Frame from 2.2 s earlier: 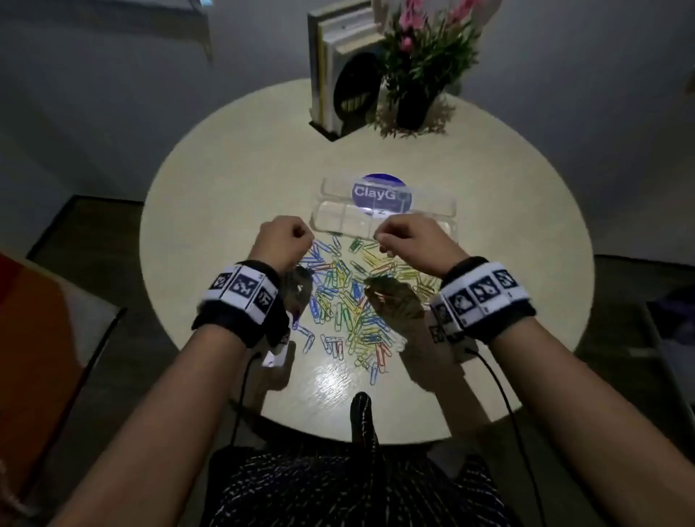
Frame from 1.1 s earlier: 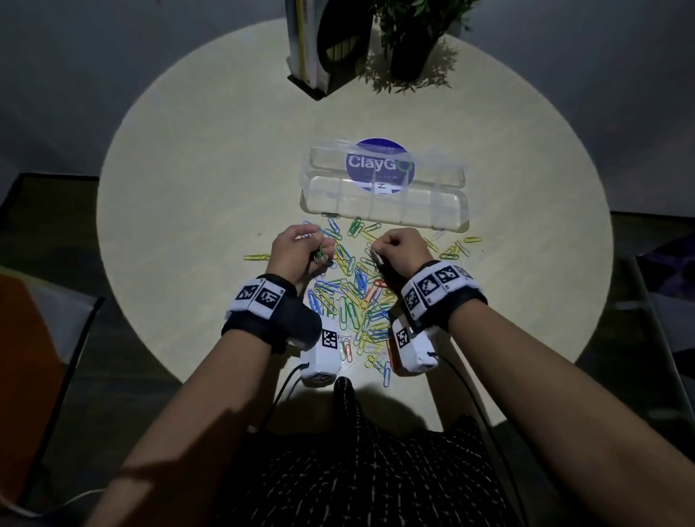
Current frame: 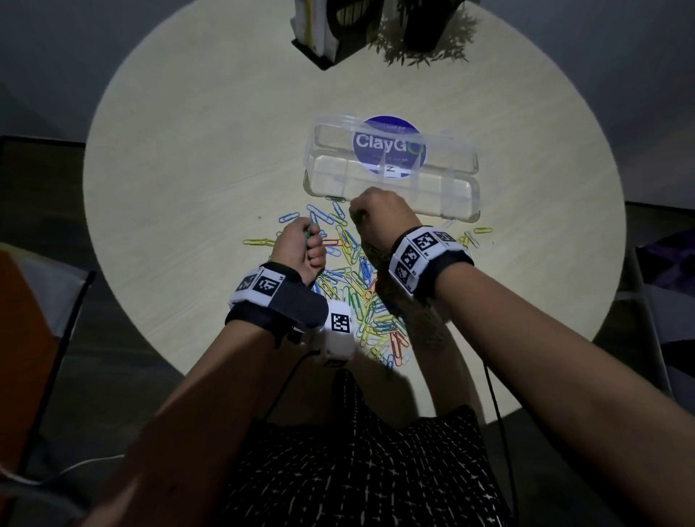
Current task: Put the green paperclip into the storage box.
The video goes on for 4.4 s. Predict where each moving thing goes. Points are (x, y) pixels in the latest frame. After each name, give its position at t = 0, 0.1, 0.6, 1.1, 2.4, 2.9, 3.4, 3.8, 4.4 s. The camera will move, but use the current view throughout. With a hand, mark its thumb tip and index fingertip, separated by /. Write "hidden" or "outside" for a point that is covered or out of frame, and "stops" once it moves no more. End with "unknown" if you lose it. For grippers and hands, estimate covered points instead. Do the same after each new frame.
bunch of green paperclips: (307, 233) (305, 234) (311, 241) hidden (300, 247) (286, 252) (291, 246) (288, 246) (280, 244)
left hand: (312, 224)/(310, 231) (309, 228)/(311, 231) (304, 218)/(323, 223) (312, 223)/(308, 228) (297, 212)/(294, 231) (286, 218)/(282, 233) (287, 219)/(291, 232) (281, 221)/(294, 227) (276, 221)/(287, 225)
right hand: (362, 214)/(356, 216) (366, 216)/(359, 216) (364, 213)/(361, 214) (373, 233)/(375, 231) (351, 206)/(341, 204) (348, 206)/(350, 208) (361, 207)/(358, 205) (370, 217)/(370, 214) (323, 190)/(320, 187)

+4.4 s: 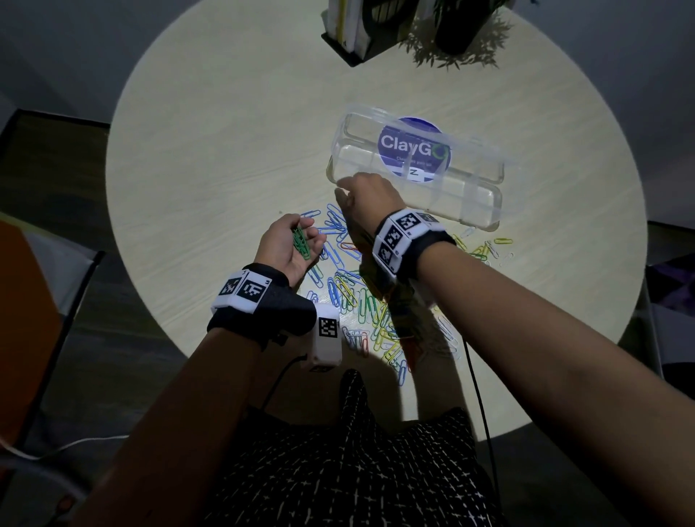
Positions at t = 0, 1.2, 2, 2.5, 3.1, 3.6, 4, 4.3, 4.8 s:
bunch of green paperclips: (301, 241) (334, 249) (325, 257) (346, 266) (345, 263) (351, 267) (353, 268) (358, 266) (322, 259)
left hand: (298, 218)/(310, 223) (339, 225)/(338, 235) (324, 233)/(332, 240) (350, 240)/(353, 255) (349, 238)/(357, 253) (357, 241)/(368, 250) (356, 243)/(367, 251) (354, 237)/(372, 249) (327, 235)/(327, 252)
right hand: (347, 190)/(343, 186) (414, 219)/(415, 219) (393, 246)/(384, 247) (394, 235)/(389, 237) (420, 253)/(416, 253) (415, 272)/(409, 270) (421, 272)/(420, 276) (380, 260)/(387, 261) (385, 237)/(380, 240)

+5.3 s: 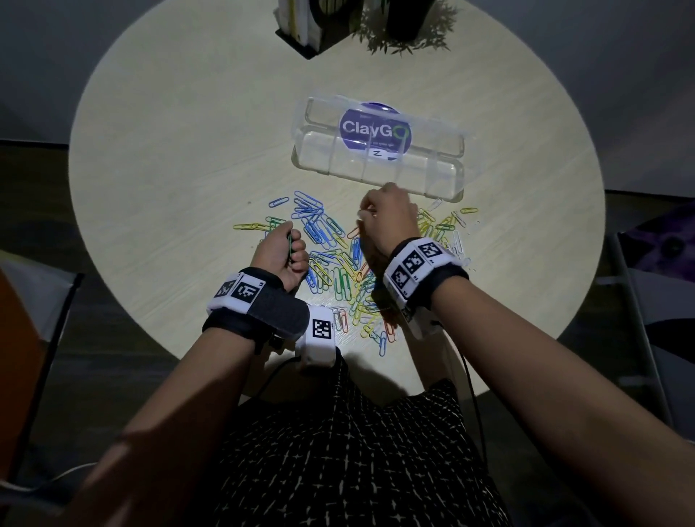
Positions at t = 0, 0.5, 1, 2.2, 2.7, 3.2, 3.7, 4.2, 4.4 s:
bunch of green paperclips: (290, 246) (282, 249) (286, 249) (300, 252) (296, 256) (293, 257) (280, 258) (287, 262) (289, 265)
left hand: (291, 223)/(292, 236) (284, 224)/(284, 237) (287, 223)/(289, 238) (305, 229)/(306, 240) (297, 235)/(307, 240) (287, 233)/(303, 239) (277, 232)/(284, 242) (285, 239)/(294, 247) (288, 242)/(297, 250)
right hand: (364, 208)/(364, 206) (342, 220)/(339, 217) (374, 213)/(368, 209) (356, 241)/(363, 247) (353, 252)/(350, 253) (325, 237)/(323, 234) (343, 243)/(337, 248) (347, 275)/(337, 270) (357, 277)/(341, 275)

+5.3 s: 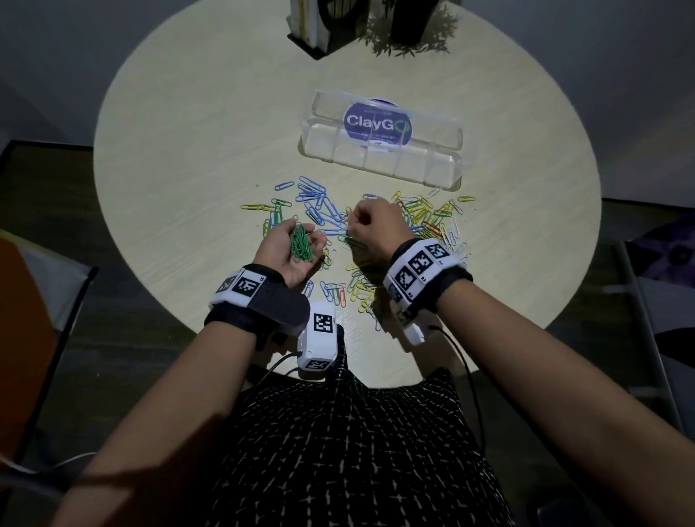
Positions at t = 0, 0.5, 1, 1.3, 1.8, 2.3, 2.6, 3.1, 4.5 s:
bunch of green paperclips: (301, 243) (264, 232) (265, 237) (276, 233) hidden hidden hidden (323, 136) (323, 136)
left hand: (293, 220)/(310, 228) (263, 214)/(268, 214) (259, 216)/(266, 220) (271, 213)/(284, 214) (299, 146)/(304, 168) (342, 77)/(329, 102) (340, 90)/(331, 103) (378, 163)/(379, 175) (365, 206)/(378, 209)
right hand: (353, 224)/(350, 225) (347, 228)/(346, 224) (333, 239)/(334, 241) (336, 218)/(333, 222) (356, 209)/(357, 203) (366, 220)/(364, 202) (380, 218)/(371, 208) (421, 211)/(419, 213) (447, 208)/(442, 213)

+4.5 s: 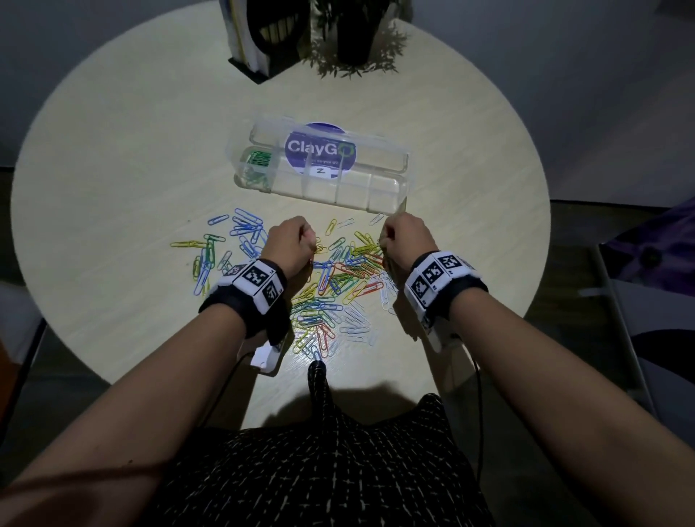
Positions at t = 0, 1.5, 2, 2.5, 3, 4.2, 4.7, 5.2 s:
bunch of green paperclips: hidden (296, 258) (292, 263) (278, 263) (272, 263) (299, 268) stops
left hand: (302, 238)/(313, 242) (295, 233)/(298, 244) (288, 238)/(308, 243) (271, 240)/(291, 242) (266, 240)/(284, 242) (305, 250)/(312, 247) (308, 251)/(315, 248) (302, 251)/(310, 248)
right hand: (388, 236)/(385, 241) (358, 234)/(354, 232) (357, 244)/(354, 246) (343, 246)/(348, 249) (328, 247)/(341, 247) (394, 256)/(382, 253) (386, 252)/(390, 258) (379, 249)/(369, 242)

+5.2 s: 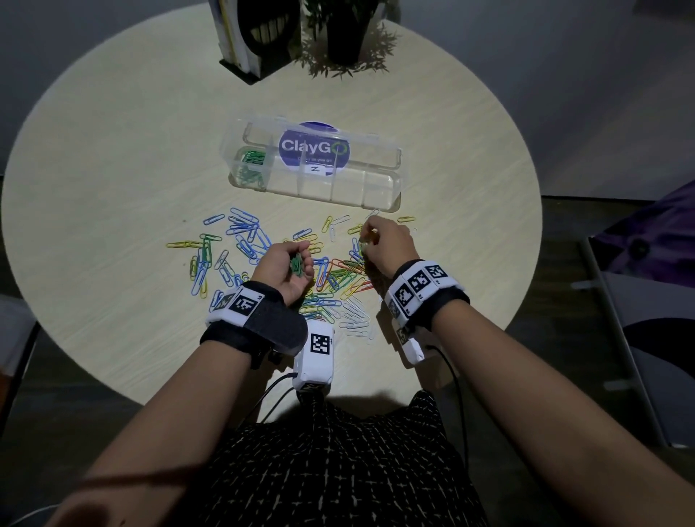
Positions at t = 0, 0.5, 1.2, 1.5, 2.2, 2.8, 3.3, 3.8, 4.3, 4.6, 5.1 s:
bunch of green paperclips: (298, 264) (291, 265) (289, 270) (280, 270) (275, 274) (269, 283) (251, 284) (248, 287) (256, 288) (275, 288) (243, 286)
left hand: (299, 248)/(308, 244) (295, 248)/(301, 246) (289, 248)/(296, 256) (287, 250)/(283, 260) (279, 251)/(277, 260) (273, 260)/(273, 268) (257, 264)/(252, 272) (253, 265)/(248, 274) (256, 263)/(265, 271) (274, 261)/(289, 263) (251, 263)/(243, 274)
right hand: (376, 244)/(366, 238) (368, 244)/(367, 245) (327, 249)/(329, 250) (345, 270)/(347, 270) (346, 277)/(346, 269) (314, 264)/(312, 267) (309, 287)/(312, 291) (311, 294)/(319, 289) (326, 272)/(327, 271) (282, 264)/(280, 261) (329, 286)/(327, 284)

